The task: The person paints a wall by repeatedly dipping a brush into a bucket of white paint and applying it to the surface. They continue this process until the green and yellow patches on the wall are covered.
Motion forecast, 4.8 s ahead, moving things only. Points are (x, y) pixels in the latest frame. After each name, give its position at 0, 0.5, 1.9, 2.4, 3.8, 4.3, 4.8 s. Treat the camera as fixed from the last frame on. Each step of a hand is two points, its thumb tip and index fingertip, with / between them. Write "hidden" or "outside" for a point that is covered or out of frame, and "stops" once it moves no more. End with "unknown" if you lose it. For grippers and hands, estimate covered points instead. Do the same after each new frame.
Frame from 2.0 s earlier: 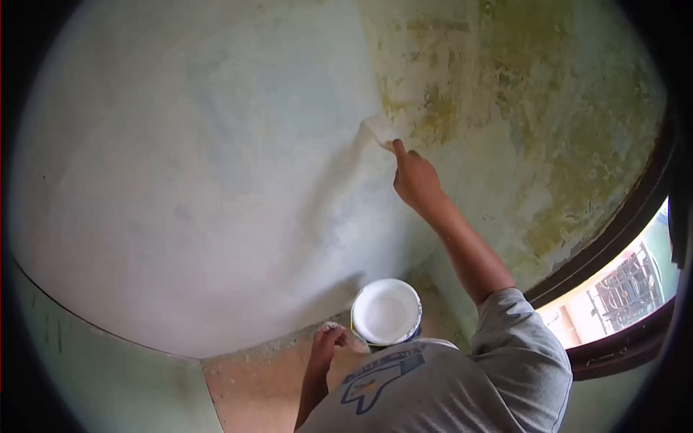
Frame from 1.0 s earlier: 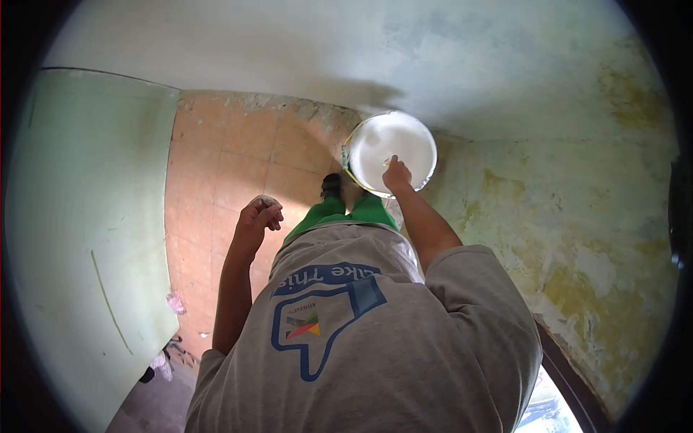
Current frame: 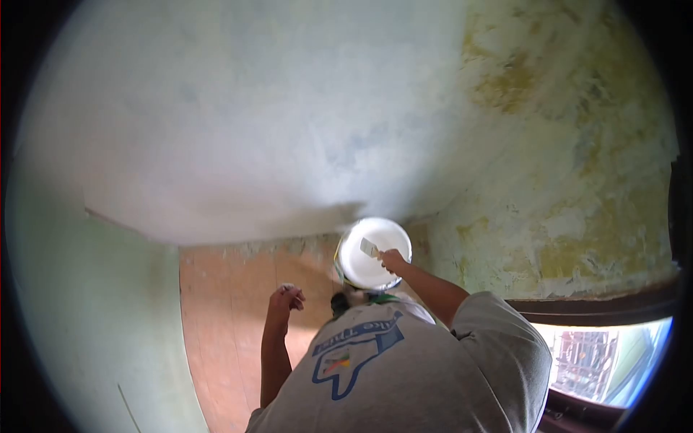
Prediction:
paintbrush with wooden handle: (375, 252) (411, 226) (475, 119) (476, 110) (484, 102) (452, 134) (453, 148)
left hand: (295, 290)/(298, 293) (313, 265)/(315, 269) (306, 265)/(308, 266) (307, 264)/(309, 265) (318, 257)/(320, 260) stops
right hand: (378, 251)/(379, 261) (411, 238)/(407, 237) (475, 140)/(476, 130) (473, 133)/(480, 125) (483, 124)/(490, 111) (456, 155)/(458, 145) (458, 163)/(461, 152)

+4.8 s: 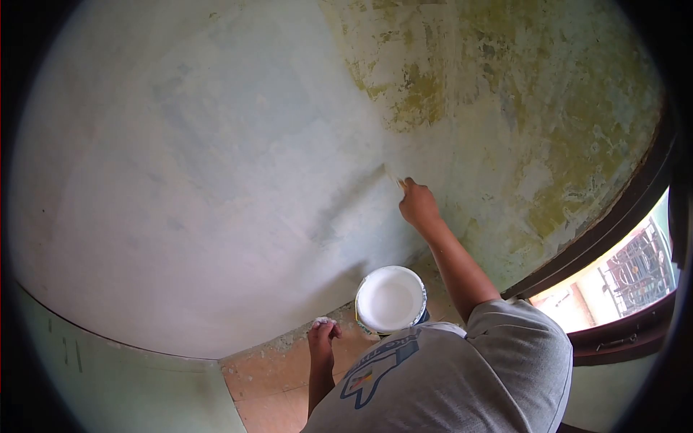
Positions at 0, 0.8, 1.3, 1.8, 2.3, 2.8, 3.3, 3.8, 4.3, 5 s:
paintbrush with wooden handle: (398, 181) (405, 172) (381, 120) (376, 113) (384, 60) (402, 160) (355, 45) (366, 36) (331, 12) (338, 14)
left hand: (329, 323)/(332, 324) (334, 324)/(337, 326) (335, 321)/(338, 323) (339, 319)/(343, 321) (339, 319)/(342, 322) (343, 318)/(346, 320) (349, 317)/(351, 321) (351, 312)/(356, 317) (347, 315)/(351, 322) (348, 315)/(352, 322)
right hand: (408, 190)/(406, 180) (415, 185)/(413, 175) (395, 133)/(388, 116) (390, 125)/(389, 119) (386, 82)/(392, 71) (413, 182)/(410, 160) (364, 66)/(361, 50) (378, 62)/(372, 45) (352, 31)/(347, 21) (360, 15)/(361, 20)

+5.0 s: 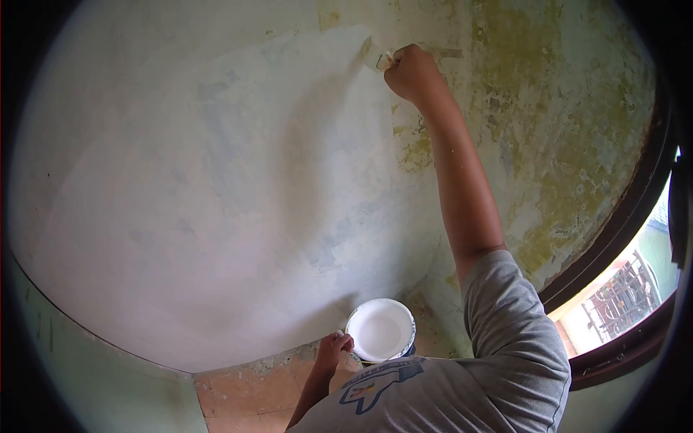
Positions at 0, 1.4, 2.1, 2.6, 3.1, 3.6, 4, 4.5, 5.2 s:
paintbrush with wooden handle: (382, 61) (398, 184) (392, 113) (394, 112) (412, 73) (398, 156) (407, 167) (374, 132) (362, 87)
left hand: (347, 336)/(351, 343) (338, 341)/(342, 345) (335, 337)/(339, 342) (334, 342)/(337, 349) (314, 342)/(313, 338) (319, 337)/(315, 335) (330, 330)/(325, 330) (332, 335)/(327, 338) (321, 346)/(312, 351)
right hand: (401, 65)/(400, 69) (411, 196)/(402, 183) (408, 123)/(404, 111) (411, 127)/(405, 117) (422, 86)/(422, 74) (411, 170)/(402, 156) (421, 180)/(417, 170) (390, 151)/(380, 139) (366, 109)/(361, 113)

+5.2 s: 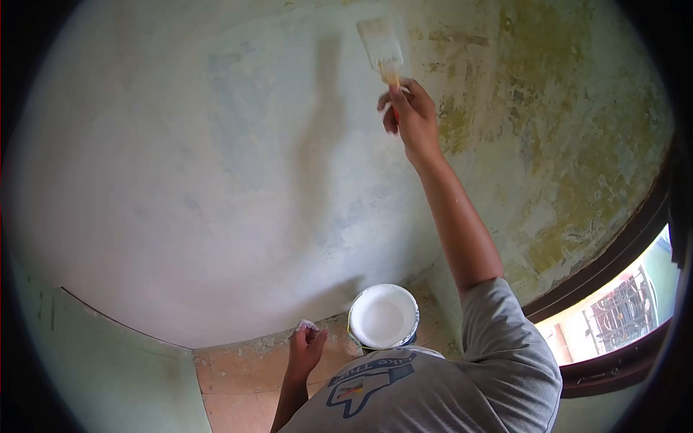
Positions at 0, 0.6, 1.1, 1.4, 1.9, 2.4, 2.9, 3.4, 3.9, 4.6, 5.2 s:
paintbrush with wooden handle: (387, 65) (361, 162) (369, 330) (399, 412) outside hidden outside outside (428, 414) (387, 320) (382, 318)
left hand: (325, 331)/(316, 336) (331, 345)/(325, 349) (352, 380)/(355, 386) (412, 423)/(404, 424) outside unknown
right hand: (390, 88)/(383, 92) (367, 173)/(364, 181) (379, 342)/(378, 342) (404, 425)/(405, 426) outside unknown

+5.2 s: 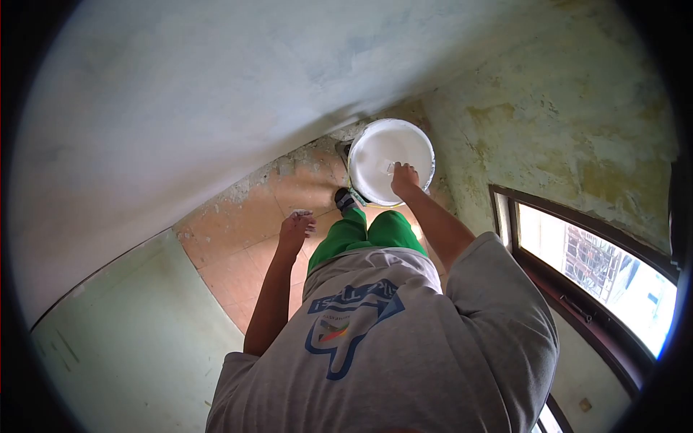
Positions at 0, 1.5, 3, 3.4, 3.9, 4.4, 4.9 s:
paintbrush with wooden handle: (393, 169) (578, 46) (571, 56) (541, 48) (512, 45) (529, 56) (512, 55)
left hand: (308, 216)/(310, 214) (445, 216)/(445, 205) (459, 222)/(461, 213) (448, 226)/(452, 220) (423, 232)/(428, 226) (410, 230)/(417, 224) (411, 227)/(417, 223)
right hand: (397, 176)/(399, 169) (575, 73)/(582, 53) (571, 77)/(573, 58) (543, 87)/(547, 64) (516, 86)/(519, 60) (534, 91)/(536, 63) (520, 85)/(520, 62)

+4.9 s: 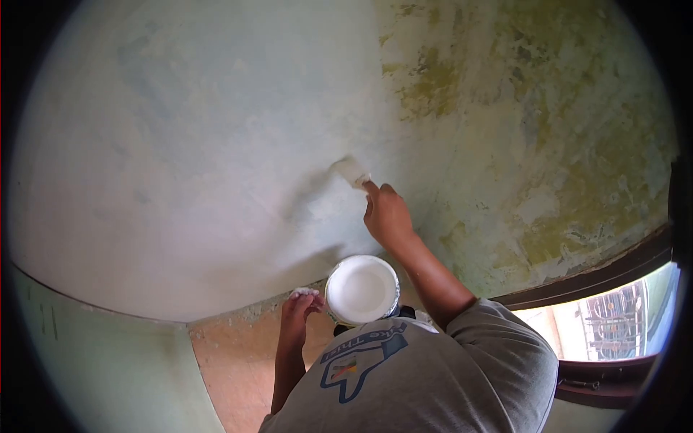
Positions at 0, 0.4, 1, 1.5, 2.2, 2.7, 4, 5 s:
paintbrush with wooden handle: (361, 180) (411, 139) (427, 133) (440, 129) (427, 128) (378, 271) (369, 278) (443, 125)
left hand: (310, 296)/(315, 295) (312, 289)/(318, 286) (335, 285)/(340, 285) (344, 283)/(349, 281) (335, 290)/(343, 289) (332, 318)/(329, 320) (298, 289)/(301, 290) (362, 268)/(366, 266)
right hand: (373, 197)/(370, 182) (418, 160)/(418, 147) (434, 152)/(432, 141) (447, 153)/(445, 142) (436, 156)/(434, 143) (383, 268)/(379, 266) (389, 282)/(380, 279) (454, 148)/(453, 132)

